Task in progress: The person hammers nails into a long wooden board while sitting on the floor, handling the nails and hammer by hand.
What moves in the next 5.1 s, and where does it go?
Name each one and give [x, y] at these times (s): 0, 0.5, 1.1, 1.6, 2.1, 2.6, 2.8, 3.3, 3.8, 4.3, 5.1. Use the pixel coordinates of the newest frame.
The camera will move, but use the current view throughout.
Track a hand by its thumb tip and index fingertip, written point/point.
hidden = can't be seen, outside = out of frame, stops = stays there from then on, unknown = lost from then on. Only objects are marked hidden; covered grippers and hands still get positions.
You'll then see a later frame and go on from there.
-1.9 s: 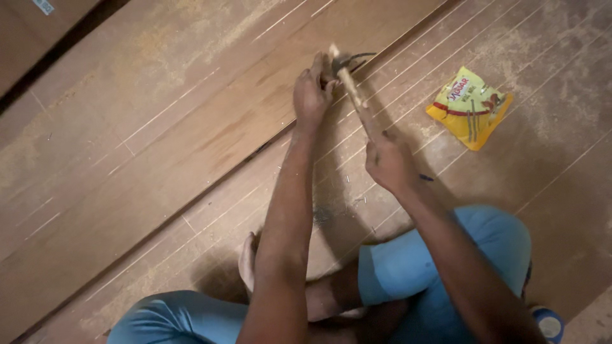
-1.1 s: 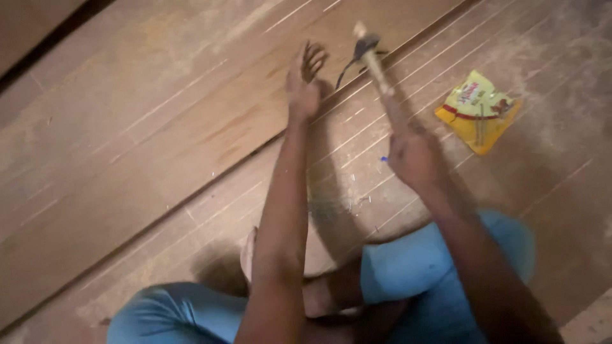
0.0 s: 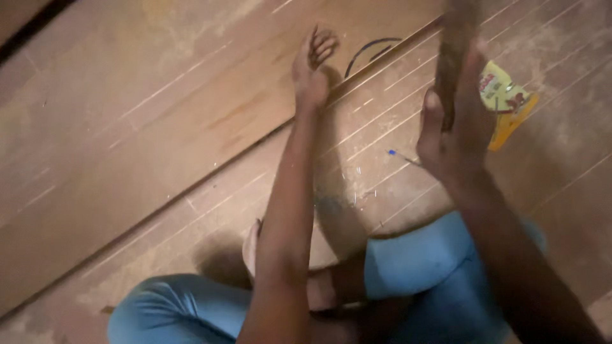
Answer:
wooden-handled hammer: [456, 43] [530, 94] [443, 106] [455, 108] [445, 106] [435, 102] [436, 103] [434, 105] [433, 106] [435, 105] [442, 95]
left hand: [322, 69]/[314, 27] [319, 65]/[313, 26] [351, 162]/[355, 155] [348, 171]/[348, 152] [386, 32]/[391, 27] [385, 20]/[388, 16] [383, 22]/[385, 16] [375, 22]/[384, 22] [382, 23]/[386, 21] [380, 31]/[392, 22] [391, 30]/[395, 22]
right hand: [436, 106]/[478, 70] [398, 129]/[402, 104] [431, 148]/[455, 106] [439, 154]/[466, 111] [429, 142]/[454, 106] [420, 143]/[446, 106] [420, 142]/[448, 105] [417, 144]/[445, 106] [416, 144]/[445, 106] [418, 143]/[446, 108] [424, 141]/[455, 98]

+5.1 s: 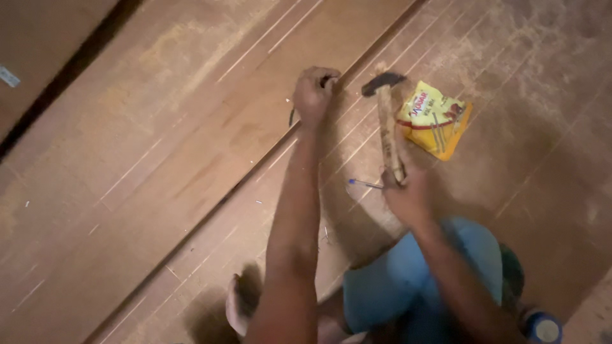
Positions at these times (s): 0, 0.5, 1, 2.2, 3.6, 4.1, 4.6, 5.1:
wooden-handled hammer: [387, 128] [387, 90] [403, 83] [361, 89] [385, 82] [359, 100] [385, 119] [410, 126]
long wooden board: [205, 172] [205, 172] [205, 172] [205, 172] [205, 172] [205, 172] [205, 172] [197, 196]
left hand: [332, 79]/[334, 72] [337, 78]/[333, 69] [331, 73]/[336, 68] [334, 74]/[326, 51] [308, 74]/[301, 57] [310, 77]/[297, 52] [301, 69]/[296, 55] [315, 125]/[280, 65]
right hand: [383, 172]/[400, 129] [391, 128]/[400, 91] [397, 128]/[414, 85] [371, 132]/[372, 89] [377, 131]/[386, 90] [368, 141]/[369, 106] [393, 161]/[398, 127] [405, 162]/[420, 129]

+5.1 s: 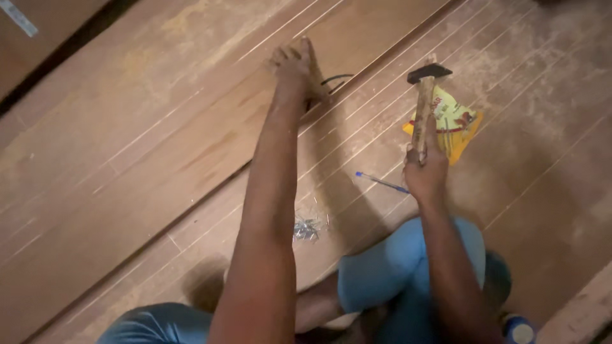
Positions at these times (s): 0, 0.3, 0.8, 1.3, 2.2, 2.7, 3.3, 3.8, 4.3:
wooden-handled hammer: [423, 115] [422, 115] [440, 107] [444, 99] [434, 107] [432, 107] [427, 109] [388, 104] [331, 106]
long wooden board: [206, 153] [194, 150] [205, 137] [148, 192] stops
small metal nail: hidden hidden hidden hidden hidden [313, 155] [298, 105] [305, 87] [310, 89]
left hand: [328, 103]/[301, 36] [320, 101]/[292, 42] [251, 145]/[226, 77] [289, 215]/[292, 191] [314, 176]/[310, 170] [315, 150]/[309, 152] [299, 102]/[300, 100] [305, 87]/[305, 80] [306, 89]/[295, 66]
right hand: [411, 150]/[432, 120] [414, 151]/[432, 119] [428, 142]/[450, 107] [429, 127]/[452, 91] [416, 138]/[442, 104] [413, 139]/[435, 106] [412, 138]/[431, 103] [388, 150]/[401, 104] [346, 144]/[341, 104]

